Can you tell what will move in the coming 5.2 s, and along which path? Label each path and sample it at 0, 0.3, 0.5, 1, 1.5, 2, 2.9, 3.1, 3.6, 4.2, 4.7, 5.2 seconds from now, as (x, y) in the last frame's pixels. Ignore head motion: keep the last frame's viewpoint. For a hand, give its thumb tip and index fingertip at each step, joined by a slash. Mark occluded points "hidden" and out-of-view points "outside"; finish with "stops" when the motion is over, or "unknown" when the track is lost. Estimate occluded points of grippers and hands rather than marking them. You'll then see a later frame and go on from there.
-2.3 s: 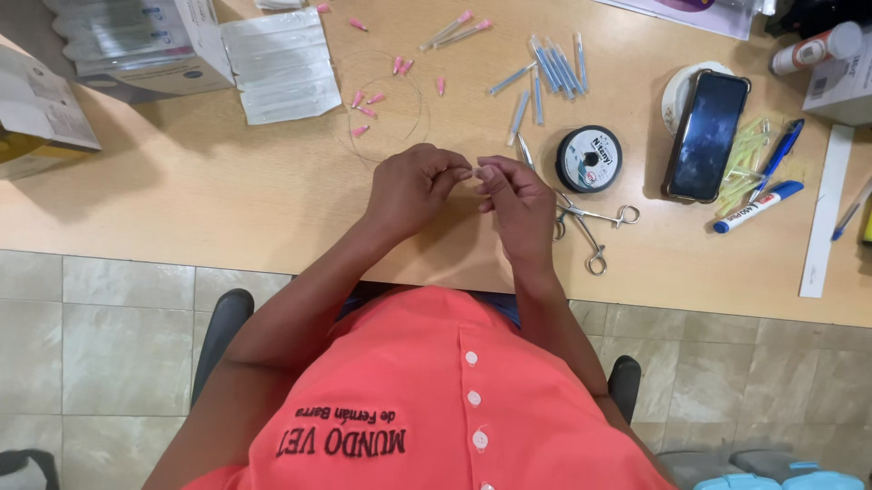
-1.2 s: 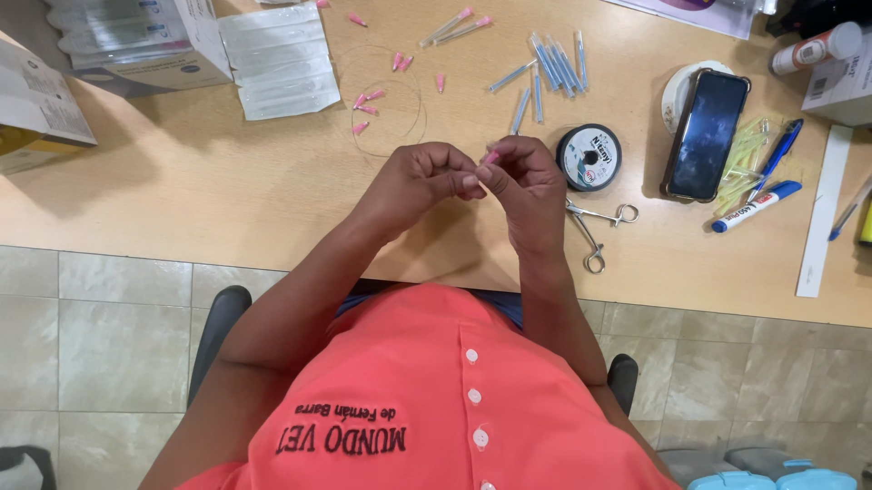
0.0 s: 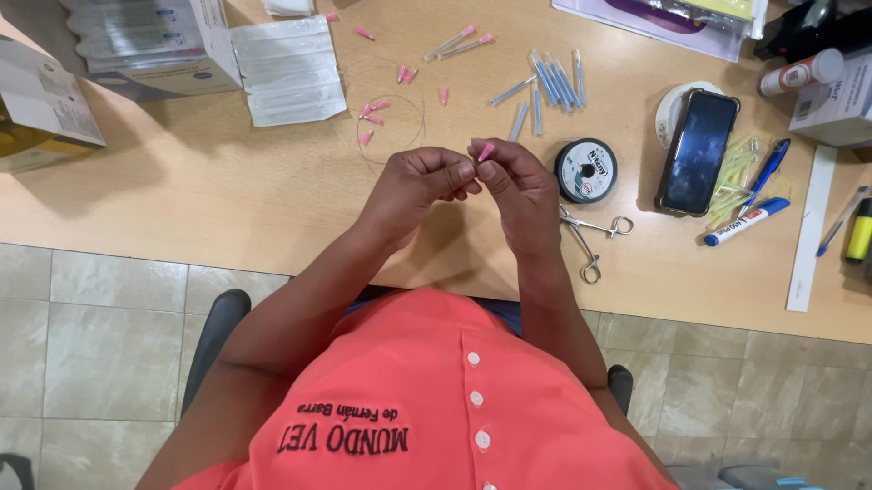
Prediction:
hypodermic needle with pink hub: (485, 154) (485, 157) (488, 166) (481, 159) (497, 157) (455, 162) (424, 145) (424, 149) (429, 153) (434, 158) stops
thin nylon thread: (421, 112) (420, 116) (421, 116) (422, 115) (421, 115) (420, 106) (447, 116) (447, 118) (446, 116) (447, 116) (448, 117) (452, 122)
left hand: (475, 169)/(476, 171) (475, 173)/(477, 177) (477, 177)/(476, 183) (475, 172)/(477, 178) (472, 167)/(471, 165) (458, 149)/(462, 144) (415, 135)/(416, 118) (416, 137)/(417, 121) (423, 146)/(426, 129) (429, 150)/(430, 130) (433, 150)/(433, 132) (433, 144)/(428, 120)
right hand: (485, 162)/(481, 144) (488, 161)/(485, 161) (484, 165)/(480, 164) (482, 160)/(476, 163) (501, 151)/(493, 153) (476, 160)/(472, 163) (474, 183)/(473, 182) (468, 187)/(472, 186) (468, 192)/(471, 192) (471, 192)/(471, 189) (462, 195)/(492, 172) (476, 195)/(500, 184)

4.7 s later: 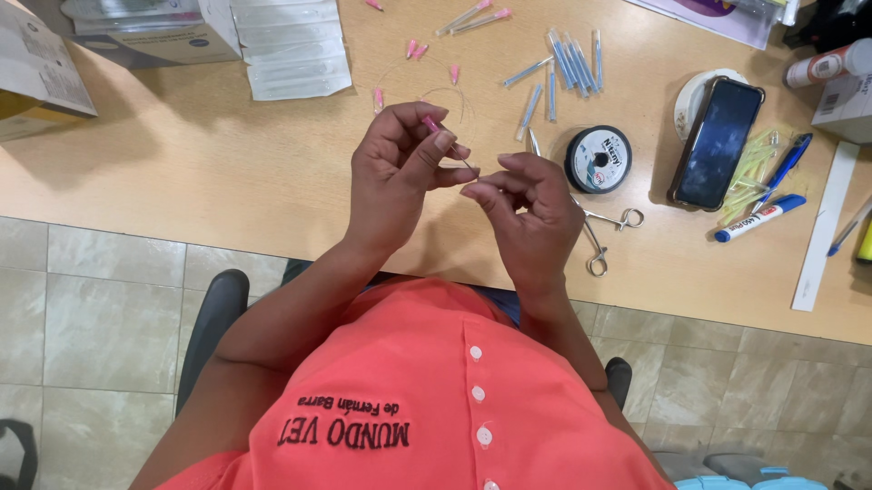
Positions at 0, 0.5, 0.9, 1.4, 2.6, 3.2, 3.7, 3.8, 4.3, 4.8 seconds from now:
hypodermic needle with pink hub: (444, 139) (447, 137) (445, 128) (445, 126) (469, 161) (465, 153) (451, 128) (448, 117) (458, 42) (475, 83)
thin nylon thread: (461, 98) (464, 104) (465, 104) (459, 96) (453, 89) (453, 95) (471, 89) (469, 151) (486, 131) (432, 199)
left hand: (443, 133)/(443, 114) (444, 127)/(439, 100) (447, 126)/(422, 80) (445, 122)/(419, 81) (471, 160)/(465, 131) (468, 156)/(468, 132) (454, 131)/(453, 107) (450, 118)/(448, 92) (461, 35)/outside (478, 78)/(476, 43)
right hand: (471, 182)/(504, 159) (486, 182)/(511, 172) (490, 200)/(514, 172) (480, 201)/(487, 176) (492, 182)/(519, 152) (718, 132)/(696, 137) (470, 156)/(478, 138) (470, 158)/(473, 140) (481, 187)/(490, 169) (498, 162)/(509, 158)

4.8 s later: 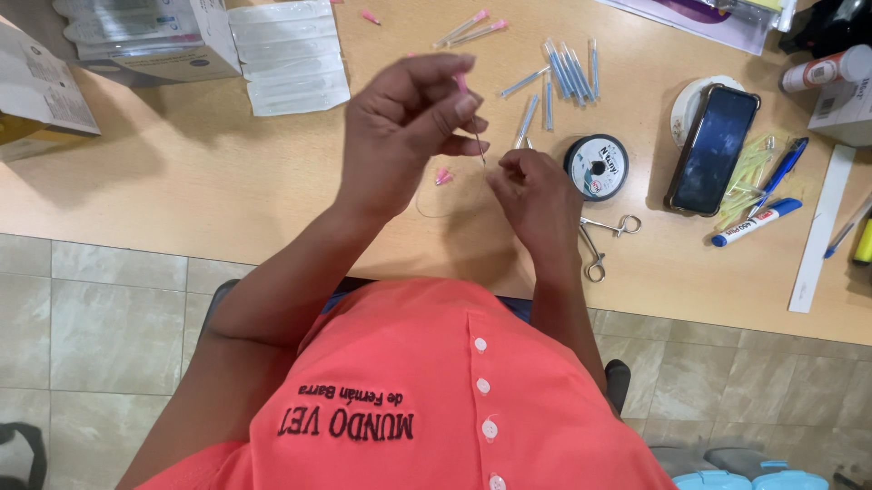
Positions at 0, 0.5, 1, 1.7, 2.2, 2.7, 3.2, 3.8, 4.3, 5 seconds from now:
hypodermic needle with pink hub: (469, 106) (481, 172) (480, 161) (482, 171) (483, 176) (484, 176) (484, 175) (486, 177) (486, 176) (462, 139)
thin nylon thread: (429, 214) (495, 138) (501, 134) (507, 129) (489, 238) (493, 149) (491, 245) (491, 247) (491, 244) (501, 163)
left hand: (471, 102)/(469, 67) (485, 170)/(486, 147) (483, 161)/(482, 136) (485, 175)/(489, 150) (486, 175)/(493, 156) (488, 179)/(491, 158) (488, 181)/(492, 158) (491, 183)/(497, 162) (490, 182)/(497, 159) (446, 135)/(437, 126)
right hand: (494, 173)/(504, 170) (511, 122)/(509, 116) (518, 127)/(530, 108) (594, 96)/(593, 100) (485, 152)/(487, 126) (506, 116)/(504, 115) (504, 128)/(507, 100) (496, 131)/(498, 132) (496, 127)/(499, 129) (519, 194)/(573, 133)

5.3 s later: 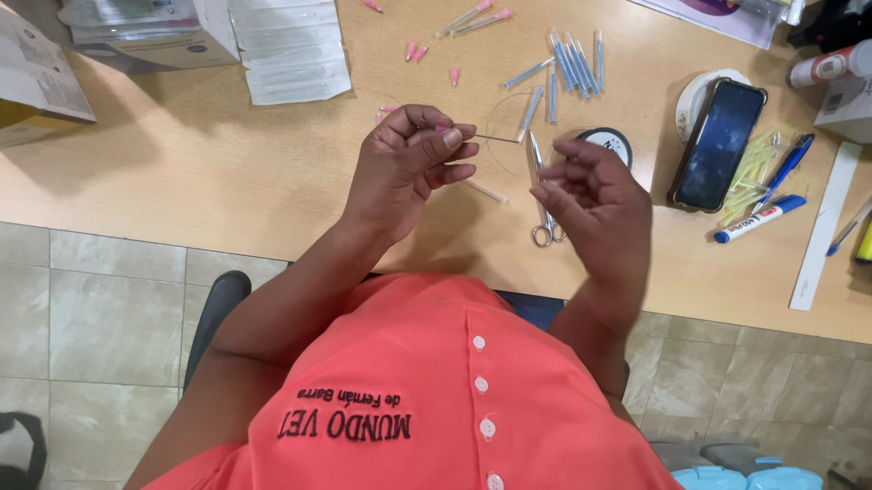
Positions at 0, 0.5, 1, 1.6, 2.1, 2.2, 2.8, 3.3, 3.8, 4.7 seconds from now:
hypodermic needle with pink hub: (470, 135) (479, 149) (484, 145) (483, 146) (484, 146) (486, 147) (488, 137) (495, 146) (494, 148) (486, 135)
thin nylon thread: (496, 109) (497, 105) (504, 95) (489, 100) (487, 98) (484, 101) (492, 99) (476, 110) stops
curved steel forceps: (628, 241) (628, 241) (628, 241) (628, 241) (628, 241) (628, 241) (628, 241) (608, 226) (601, 234) (555, 230)
left hand: (455, 135)/(443, 125) (478, 157)/(471, 138) (440, 128)/(468, 117) (443, 130)/(468, 119) (454, 143)/(468, 124) (468, 154)/(474, 134) (465, 140)/(470, 130) (473, 147)/(477, 137) (473, 148)/(477, 140) (461, 135)/(467, 128)
right hand: (533, 185)/(557, 143) (496, 152)/(502, 146) (502, 149)/(505, 144) (500, 149)/(502, 147) (503, 150)/(504, 145) (503, 151)/(504, 146) (556, 244)/(570, 225) (589, 259)/(612, 223) (591, 275)/(618, 235) (515, 301)/(539, 250)

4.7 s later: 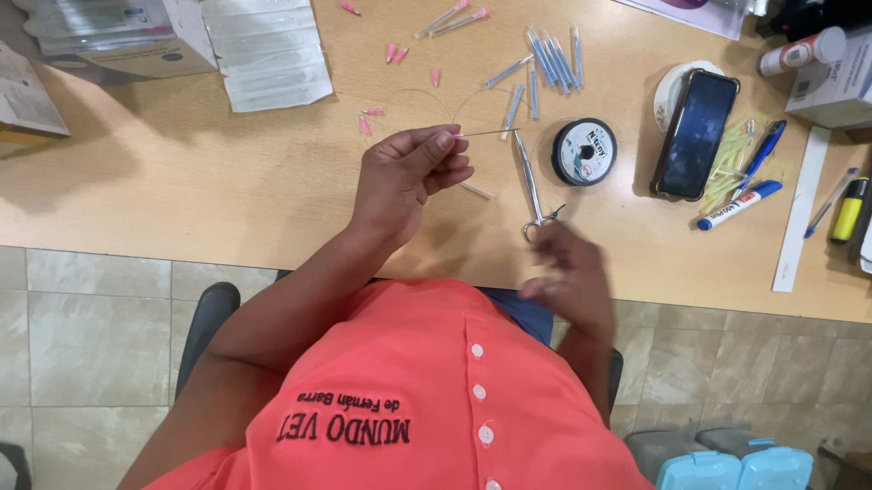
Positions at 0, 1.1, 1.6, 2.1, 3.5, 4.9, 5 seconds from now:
thin nylon thread: (458, 105) (438, 100) (437, 99) (438, 99) (437, 100) (445, 111) (446, 111)
curved steel forceps: (552, 222) (468, 170) (465, 175) (465, 175) (465, 177) (476, 188) (476, 187)
left hand: (448, 136)/(454, 129) (448, 133)/(450, 130) (451, 134)/(456, 139) (450, 135)/(456, 138) (448, 140)/(454, 142) (459, 145)/(469, 153) (459, 147)/(468, 155)
right hand: (509, 299)/(530, 246) (439, 223)/(450, 234) (435, 233)/(450, 234) (436, 229)/(450, 236) (437, 227)/(450, 237) (455, 242)/(465, 258) (454, 242)/(465, 261)

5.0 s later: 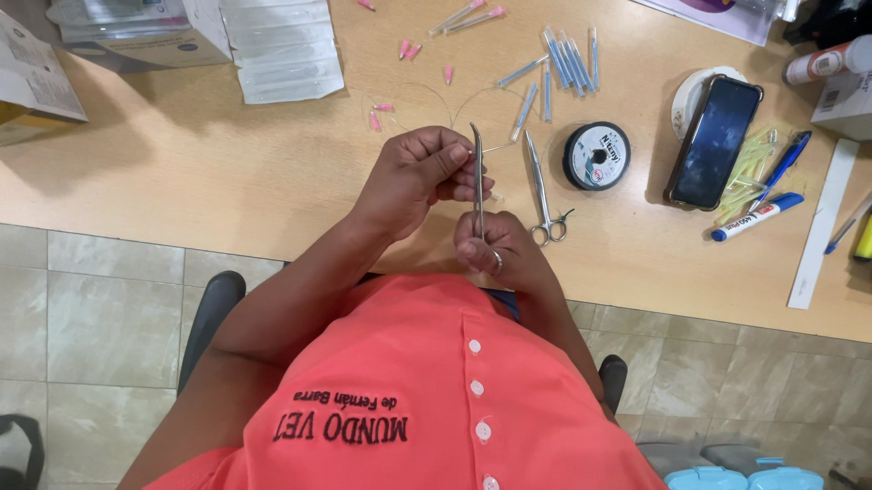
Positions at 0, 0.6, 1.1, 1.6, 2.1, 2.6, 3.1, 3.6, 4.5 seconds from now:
hypodermic needle with pink hub: (481, 151) (457, 96) (485, 125) (498, 165) (488, 153) (477, 140) hidden hidden hidden
thin nylon thread: (454, 109) (472, 93) (459, 102) (452, 119) (461, 107) (450, 93) (474, 96) (468, 91) (489, 144)
curved steel forceps: (478, 188) (486, 225) (451, 231) stops
left hand: (465, 147)/(475, 154) (439, 103)/(452, 110) (455, 125)/(471, 131) (477, 161)/(486, 170) (459, 140)/(466, 149) (462, 144)/(465, 150) (458, 141)/(461, 150) (469, 149)/(471, 157) (466, 151)/(469, 159)
right hand: (457, 242)/(467, 262) (472, 276)/(499, 223) (469, 273)/(473, 211) (486, 173)/(489, 167) (509, 160)/(507, 161) (486, 144)/(486, 142) (562, 150)/(557, 147) (510, 143)/(508, 147) (520, 139)/(511, 142)

